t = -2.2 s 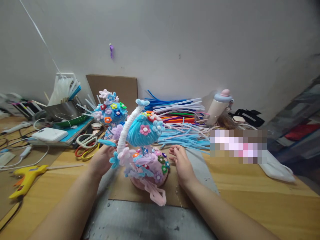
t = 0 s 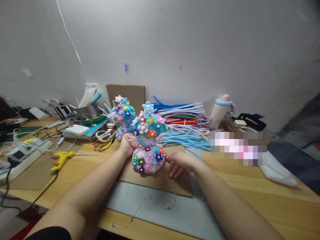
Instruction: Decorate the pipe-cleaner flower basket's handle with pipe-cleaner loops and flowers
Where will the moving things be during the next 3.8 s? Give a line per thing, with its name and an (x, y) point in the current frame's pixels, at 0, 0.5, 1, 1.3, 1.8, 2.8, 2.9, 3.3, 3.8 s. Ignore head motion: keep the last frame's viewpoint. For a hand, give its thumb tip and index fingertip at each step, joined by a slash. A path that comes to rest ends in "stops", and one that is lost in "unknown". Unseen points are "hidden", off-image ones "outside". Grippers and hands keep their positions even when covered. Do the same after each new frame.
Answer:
right hand: (164, 159)/(164, 166) (169, 144)/(163, 147) (167, 146)/(164, 149) (167, 147)/(165, 152) (188, 170)/(185, 164) (153, 113)/(151, 109) (152, 113)/(149, 109) (144, 114)/(141, 111) (147, 113)/(142, 114)

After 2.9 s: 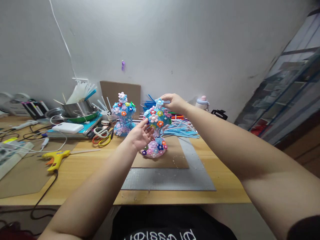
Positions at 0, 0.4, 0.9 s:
left hand: (148, 119)/(151, 123) (139, 122)/(143, 124) (136, 127)/(139, 128)
right hand: (159, 106)/(157, 102) (154, 106)/(150, 105) (157, 106)/(151, 106)

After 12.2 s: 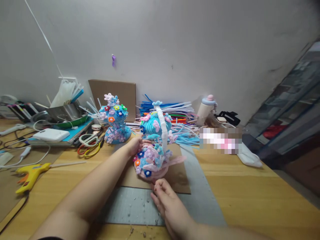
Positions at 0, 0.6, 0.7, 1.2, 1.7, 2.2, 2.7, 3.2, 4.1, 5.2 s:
yellow hot glue gun: (32, 174) (32, 174) (32, 174) (31, 174) (70, 184) (124, 197) (133, 195) (138, 196) (137, 196) (136, 201)
string of clear beads: hidden hidden hidden hidden (174, 208) (206, 191) (173, 199) (173, 200) (178, 203) (165, 211)
right hand: (157, 184)/(157, 191) (163, 182)/(164, 191) (171, 183)/(171, 191) (186, 188)/(186, 196) (173, 193)/(172, 194) (207, 172)/(206, 170) (173, 176)/(175, 183) (173, 183)/(177, 185) (178, 182)/(179, 186) (167, 189)/(166, 193)

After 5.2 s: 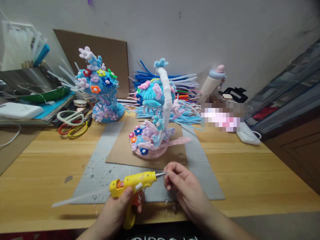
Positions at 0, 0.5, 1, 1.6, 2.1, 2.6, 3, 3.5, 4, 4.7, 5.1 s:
yellow hot glue gun: (131, 186) (131, 186) (131, 187) (129, 187) (89, 171) (63, 161) (47, 154) (51, 155) (51, 155) (52, 155) (44, 157)
string of clear beads: (167, 195) (167, 195) (167, 196) (170, 195) (159, 180) (156, 193) stops
right hand: (169, 171)/(167, 175) (168, 171)/(167, 175) (169, 172)/(167, 176) (167, 171)/(168, 175) (167, 153)/(168, 157) (162, 153)/(160, 153) (165, 154)/(159, 150) (165, 154)/(159, 152) (161, 153)/(161, 154) (161, 154)/(158, 153) (161, 154)/(158, 153)

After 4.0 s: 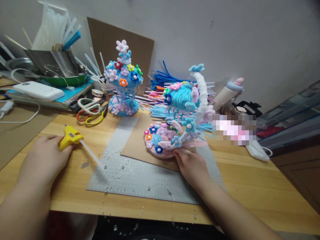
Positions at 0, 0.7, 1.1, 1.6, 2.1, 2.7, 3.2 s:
left hand: (73, 143)/(64, 139) (75, 143)/(65, 137) (82, 145)/(68, 137) (113, 158)/(115, 156) (123, 163)/(122, 164) stops

